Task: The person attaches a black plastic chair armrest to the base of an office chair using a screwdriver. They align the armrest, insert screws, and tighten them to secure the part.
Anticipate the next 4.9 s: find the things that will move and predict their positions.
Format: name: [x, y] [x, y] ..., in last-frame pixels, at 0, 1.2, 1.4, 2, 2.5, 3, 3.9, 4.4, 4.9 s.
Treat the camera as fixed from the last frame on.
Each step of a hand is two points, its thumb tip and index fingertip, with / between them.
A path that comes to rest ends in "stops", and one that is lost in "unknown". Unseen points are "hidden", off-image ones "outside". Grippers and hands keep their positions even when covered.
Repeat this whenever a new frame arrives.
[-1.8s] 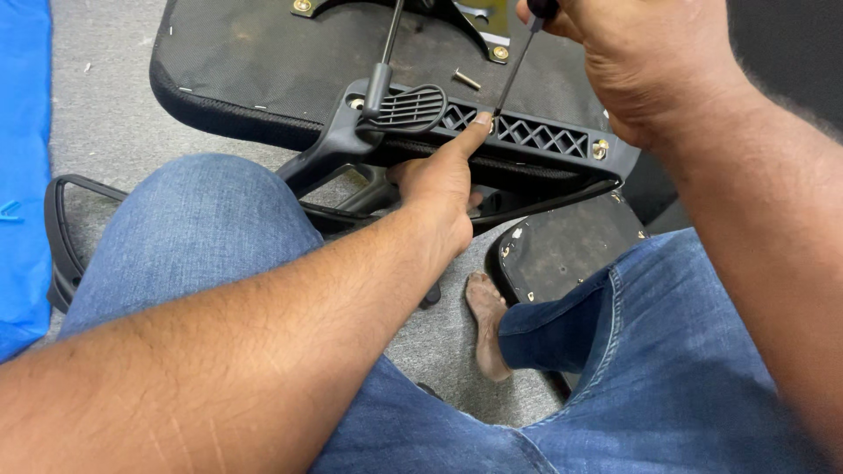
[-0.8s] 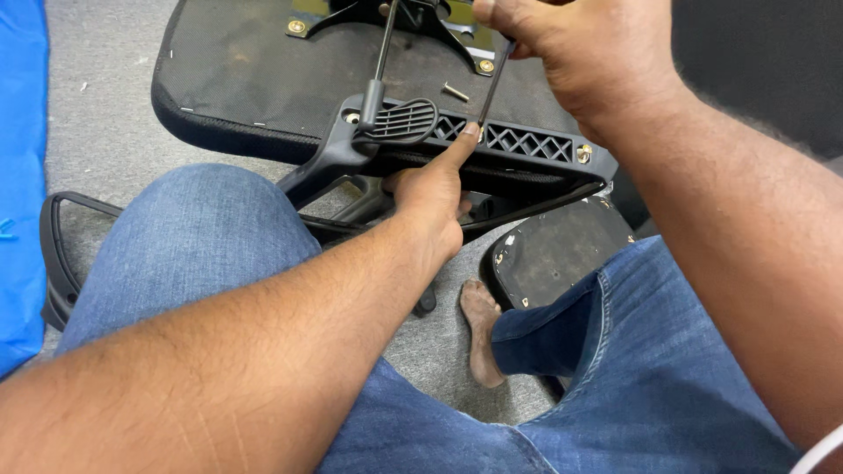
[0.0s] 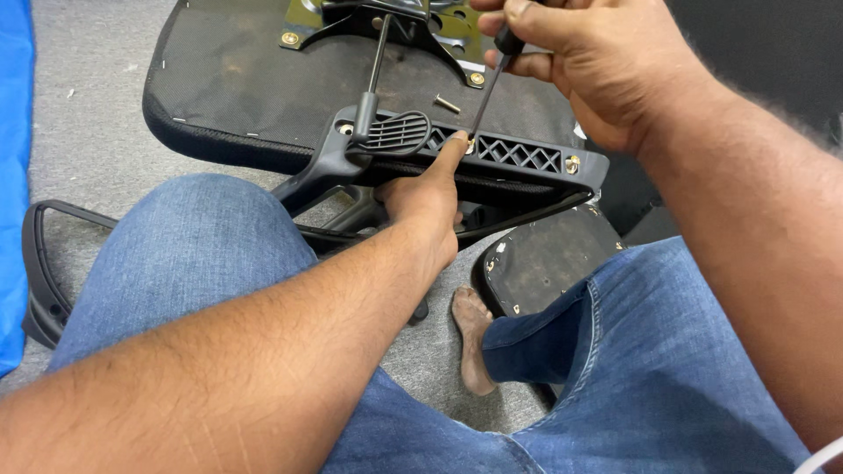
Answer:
black-handled screwdriver: [506, 53] [514, 63] [504, 55] [513, 63] [524, 64] [592, 18] [527, 83] [525, 61] [522, 68]
black office chair seat: [369, 68] [369, 68] [369, 68] [369, 68] [369, 68] [369, 68] [401, 62] [394, 74] [381, 64]
black plastic armrest: [445, 165] [445, 163] [444, 162] [443, 165] [444, 165] [452, 172] [482, 174] [509, 166] [509, 166]
brass screw: [448, 104] [448, 104] [448, 104] [448, 104] [448, 104] [448, 104] [464, 109] [472, 111] [470, 113]
brass screw: [469, 145] [468, 145] [466, 142] [465, 146] [464, 146] [486, 143] [486, 143] hidden hidden
left hand: [468, 139]/[404, 184] [468, 136]/[396, 182] [468, 136]/[388, 190] [465, 136]/[404, 181] [466, 138]/[399, 187] [486, 161]/[442, 198] [296, 110]/[286, 131] [373, 165]/[385, 212] [477, 196]/[437, 118]
right hand: [500, 8]/outside [492, 22]/[517, 22] [505, 18]/outside [492, 24]/[513, 18] [511, 8]/outside [554, 12]/outside [497, 96]/[506, 91] [501, 102]/[498, 98] [493, 111]/[491, 108]

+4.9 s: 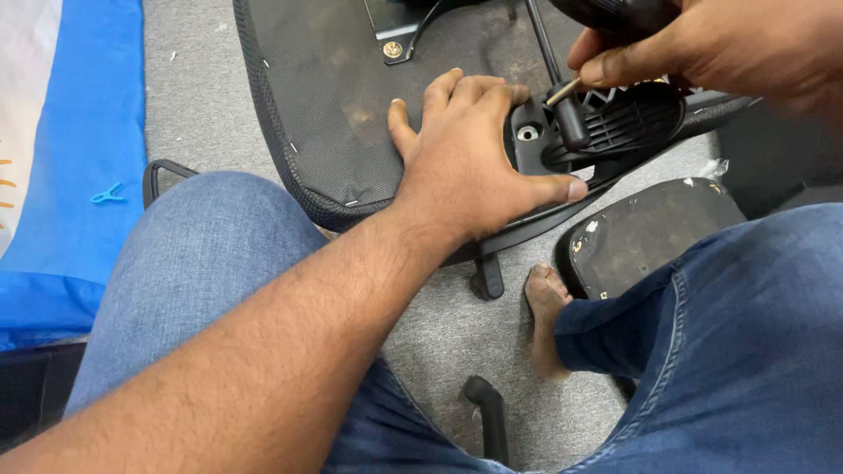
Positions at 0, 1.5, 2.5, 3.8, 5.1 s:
black-handled screwdriver: [639, 16] [528, 70] [521, 57] hidden [641, 46]
brass screw: [564, 92] hidden [519, 137] hidden [544, 139]
left hand: [566, 192]/[517, 94] [529, 147]/[516, 126] [538, 155]/[513, 115] [538, 141]/[533, 130] [535, 148]/[522, 137]
right hand: [592, 79]/[588, 73] [562, 111]/[530, 102] [538, 121]/[529, 83] unknown

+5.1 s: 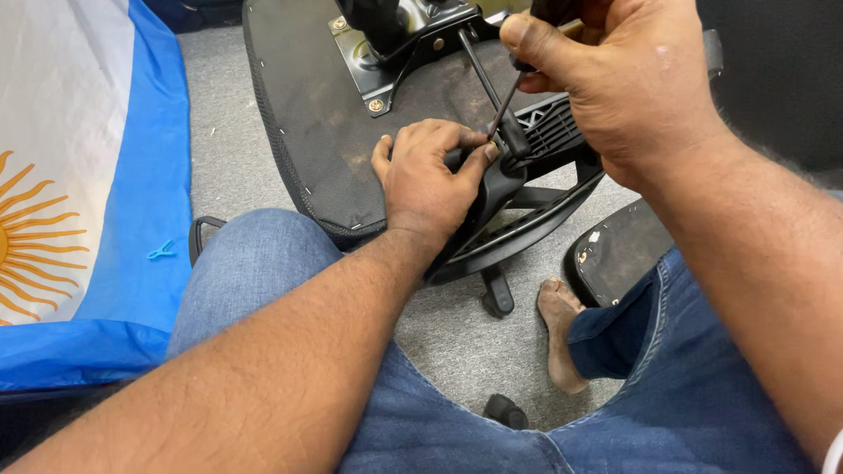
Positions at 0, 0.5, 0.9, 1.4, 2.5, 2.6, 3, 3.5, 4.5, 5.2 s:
black-handled screwdriver: [523, 66] [536, 67] [532, 60] [542, 23] [518, 44] [513, 40] [514, 33] [540, 36] [501, 57] [521, 49]
brass screw: [490, 144] [492, 147] [494, 142] [507, 132] [535, 133] [540, 133] [535, 132] [542, 135] [532, 139] [539, 136]
left hand: [493, 152]/[483, 146] [495, 156]/[486, 143] [491, 151]/[486, 145] [500, 138]/[492, 130] [516, 129]/[500, 113] [510, 124]/[500, 107] [509, 123]/[497, 111] [508, 113]/[505, 103] [504, 112]/[507, 104] [516, 118]/[506, 87]
right hand: [514, 24]/[521, 14] [524, 30]/outside [520, 24]/outside [496, 40]/outside [485, 69]/[523, 9] [491, 70]/[507, 12] [495, 56]/[509, 16] [495, 53]/outside [506, 59]/[502, 24] [493, 74]/[507, 36]

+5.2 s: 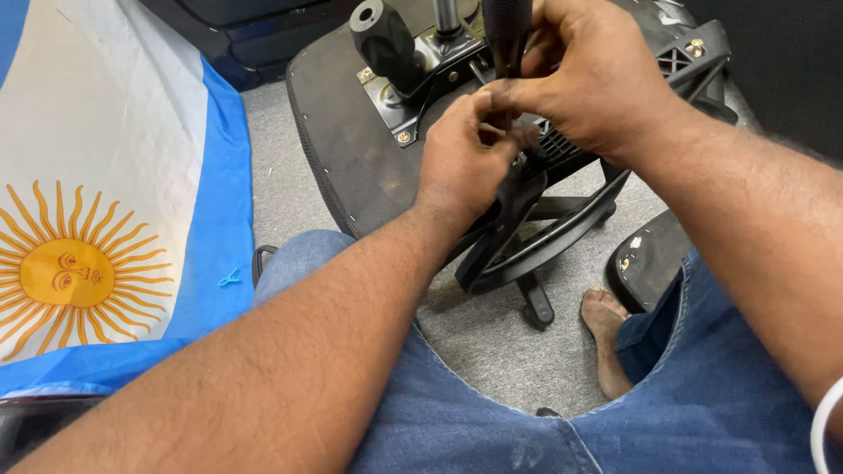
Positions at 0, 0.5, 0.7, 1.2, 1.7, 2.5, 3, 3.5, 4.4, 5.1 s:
black-handled screwdriver: [508, 72] [517, 64] [540, 56] [641, 148] [634, 125] [649, 41] [620, 34] [525, 15] [535, 23] [520, 67]
black office chair seat: [461, 86] [461, 86] [461, 86] [463, 87] [451, 84] [457, 79] [448, 88] [484, 68] stops
black plastic armrest: [576, 171] [576, 171] [576, 171] [575, 159] [574, 142] [574, 160] [572, 185] [586, 188] stops
brass screw: [512, 156] [516, 154] [515, 160] [491, 157] [491, 157] [491, 157] [491, 157] [491, 157] [513, 150] hidden
left hand: [518, 132]/[507, 104] [520, 131]/[515, 120] [509, 146]/[496, 107] [415, 195]/[340, 176] [413, 190]/[317, 200] [398, 214]/[323, 195] [461, 175]/[434, 148] [513, 196]/[499, 158] [513, 189]/[500, 177] [509, 177]/[498, 170]
right hand: [485, 98]/[494, 62] [490, 84]/[495, 24] [509, 55]/[523, 35] [625, 111]/[618, 115] [600, 98]/[609, 96] outside/[632, 3] outside outside outside outside/[486, 11]

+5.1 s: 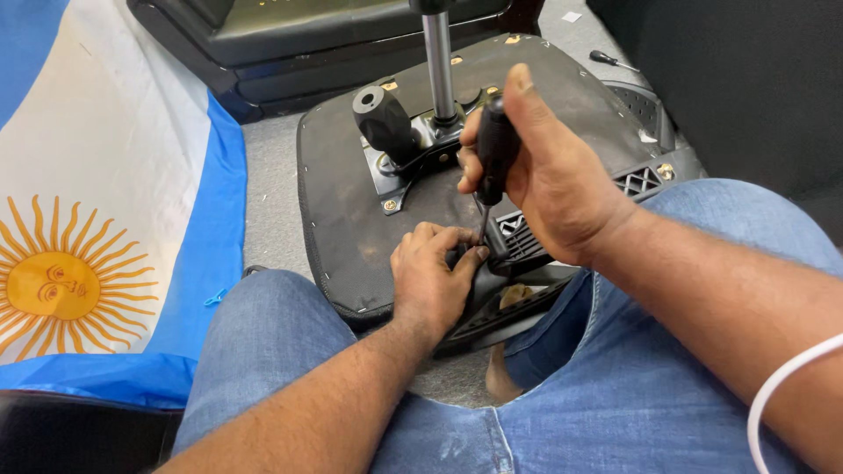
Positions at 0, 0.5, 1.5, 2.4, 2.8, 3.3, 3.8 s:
black-handled screwdriver: [491, 184] [480, 188] [468, 178] [474, 174] [473, 171] stops
right hand: [531, 70]/[470, 135] [511, 82]/[449, 126] [458, 205]/[462, 175] [464, 198]/[458, 180] [462, 201]/[470, 178] [459, 190]/[466, 169] [462, 192]/[467, 173]

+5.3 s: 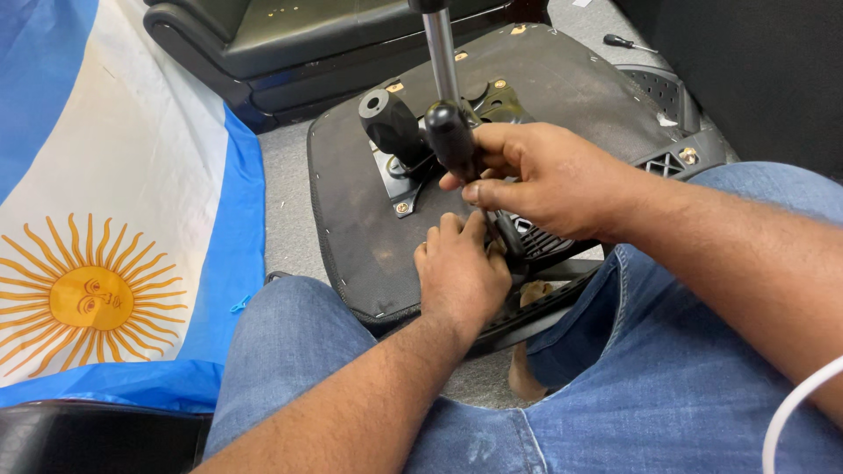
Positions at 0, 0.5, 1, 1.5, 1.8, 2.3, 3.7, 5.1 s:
right hand: [455, 195]/[442, 170] [463, 189]/[458, 154] [461, 192]/[462, 172] [455, 199]/[438, 179] [454, 191]/[446, 165] [459, 188]/[447, 172] [477, 170]/[447, 145] [452, 195]/[437, 173]

